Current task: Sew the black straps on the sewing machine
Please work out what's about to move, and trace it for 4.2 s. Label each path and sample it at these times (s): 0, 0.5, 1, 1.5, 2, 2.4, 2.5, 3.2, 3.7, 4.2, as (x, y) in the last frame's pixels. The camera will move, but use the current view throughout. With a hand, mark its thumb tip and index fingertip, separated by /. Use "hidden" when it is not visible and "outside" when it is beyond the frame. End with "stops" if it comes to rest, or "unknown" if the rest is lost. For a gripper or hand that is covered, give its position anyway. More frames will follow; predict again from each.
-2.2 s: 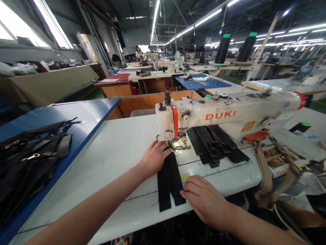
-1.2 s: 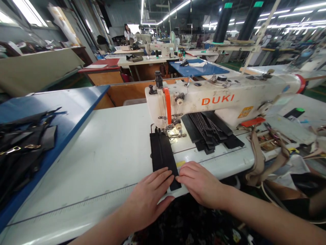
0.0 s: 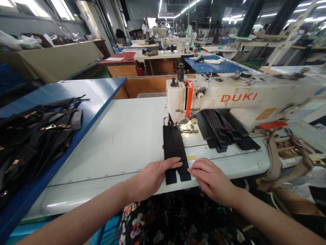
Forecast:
black zippered fabric panel: (175, 152) (176, 151) (176, 150) (176, 150) (176, 151) (175, 150) (175, 150) (175, 151) (174, 138) (172, 128)
left hand: (164, 171)/(182, 163) (179, 183)/(187, 173) (181, 181)/(186, 172) (180, 180)/(187, 172) (178, 182)/(187, 174) (181, 180)/(187, 173) (181, 181)/(187, 174) (179, 180)/(185, 173) (176, 164)/(183, 159) (175, 141)/(177, 139)
right hand: (198, 176)/(186, 174) (198, 175)/(186, 172) (201, 180)/(190, 178) (201, 182)/(191, 179) (200, 175)/(189, 173) (197, 178)/(187, 175) (197, 178)/(187, 175) (194, 177)/(187, 175) (190, 162)/(185, 161) (183, 141)/(183, 142)

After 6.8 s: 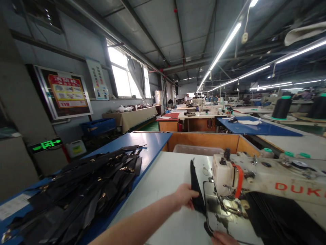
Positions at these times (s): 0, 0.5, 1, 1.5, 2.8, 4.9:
narrow black strap: hidden hidden hidden outside hidden (219, 232)
left hand: (199, 193)/(199, 194) (193, 183)/(191, 181) (188, 196)/(188, 196) (188, 199)/(188, 199) (111, 221)/(114, 206) (165, 217)/(173, 195)

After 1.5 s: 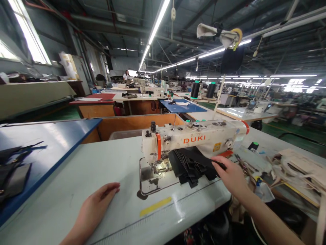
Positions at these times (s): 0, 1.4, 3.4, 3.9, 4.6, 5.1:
black zippered fabric panel: hidden hidden outside outside (112, 244) (136, 221)
narrow black strap: (206, 162) hidden (144, 199) (144, 199) (152, 213) (152, 203)
left hand: (118, 188)/(120, 188) outside (61, 232)/(78, 197) (106, 236)/(124, 212) (110, 230)/(125, 202) (139, 208)/(150, 187)

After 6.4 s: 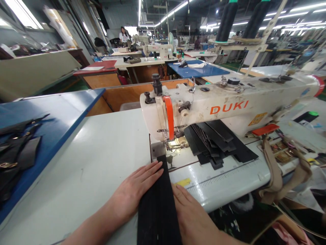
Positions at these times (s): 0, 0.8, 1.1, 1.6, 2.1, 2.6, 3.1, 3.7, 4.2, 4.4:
black zippered fabric panel: (158, 207) (158, 202) (158, 203) (158, 202) (158, 204) (159, 213) (162, 204) (166, 187) stops
left hand: (151, 185)/(166, 171) (149, 184)/(165, 171) (149, 183)/(165, 171) (151, 184)/(166, 171) (151, 183)/(167, 173) (150, 195)/(166, 173) (153, 183)/(166, 171) (158, 167)/(169, 155) stops
right hand: (165, 217)/(153, 195) (169, 214)/(158, 197) (170, 214)/(158, 198) (171, 214)/(159, 198) (175, 222)/(163, 201) (168, 187)/(163, 182) (168, 177)/(165, 178) (171, 162)/(168, 164) stops

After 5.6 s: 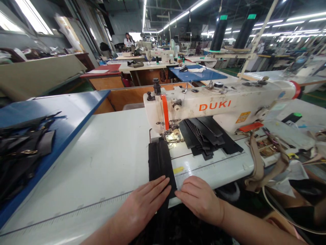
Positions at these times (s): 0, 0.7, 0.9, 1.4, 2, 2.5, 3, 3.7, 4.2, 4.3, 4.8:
black zippered fabric panel: (161, 173) (161, 170) (161, 170) (160, 167) (160, 165) (161, 167) (161, 165) (162, 167) (162, 170) stops
left hand: (161, 204)/(174, 191) (163, 193)/(168, 186) (161, 181)/(167, 182) (162, 177)/(166, 183) (158, 200)/(163, 191) (163, 183)/(165, 187) (164, 180)/(160, 190) (164, 190)/(166, 192) (156, 200)/(174, 189) (156, 201)/(175, 189) (163, 204)/(178, 189)
right hand: (181, 196)/(175, 195) (181, 197)/(175, 196) (174, 201)/(169, 194) (169, 200)/(162, 197) (168, 201)/(155, 193) (173, 193)/(165, 182) (160, 188)/(165, 182) (173, 180)/(174, 181) (181, 197)/(175, 195) stops

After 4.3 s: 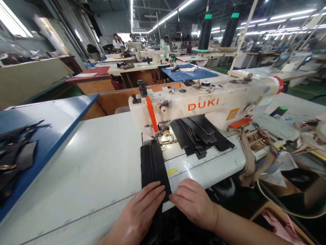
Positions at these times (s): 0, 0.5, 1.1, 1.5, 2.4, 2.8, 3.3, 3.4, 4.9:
black zippered fabric panel: (155, 174) (155, 174) (155, 178) (155, 177) (154, 177) (155, 174) (152, 162) (151, 159) (134, 177)
left hand: (149, 207)/(168, 193) (156, 210)/(171, 193) (151, 209)/(170, 196) (144, 221)/(170, 196) (152, 215)/(169, 197) (156, 211)/(168, 198) (146, 192)/(164, 173) (144, 186)/(163, 168) (137, 206)/(144, 188)
right hand: (174, 200)/(169, 199) (174, 200)/(170, 200) (176, 201)/(170, 202) (179, 192)/(171, 193) (177, 196)/(169, 197) (177, 198)/(170, 197) (169, 179)/(166, 177) (167, 174)/(165, 172) (150, 173)/(146, 165)

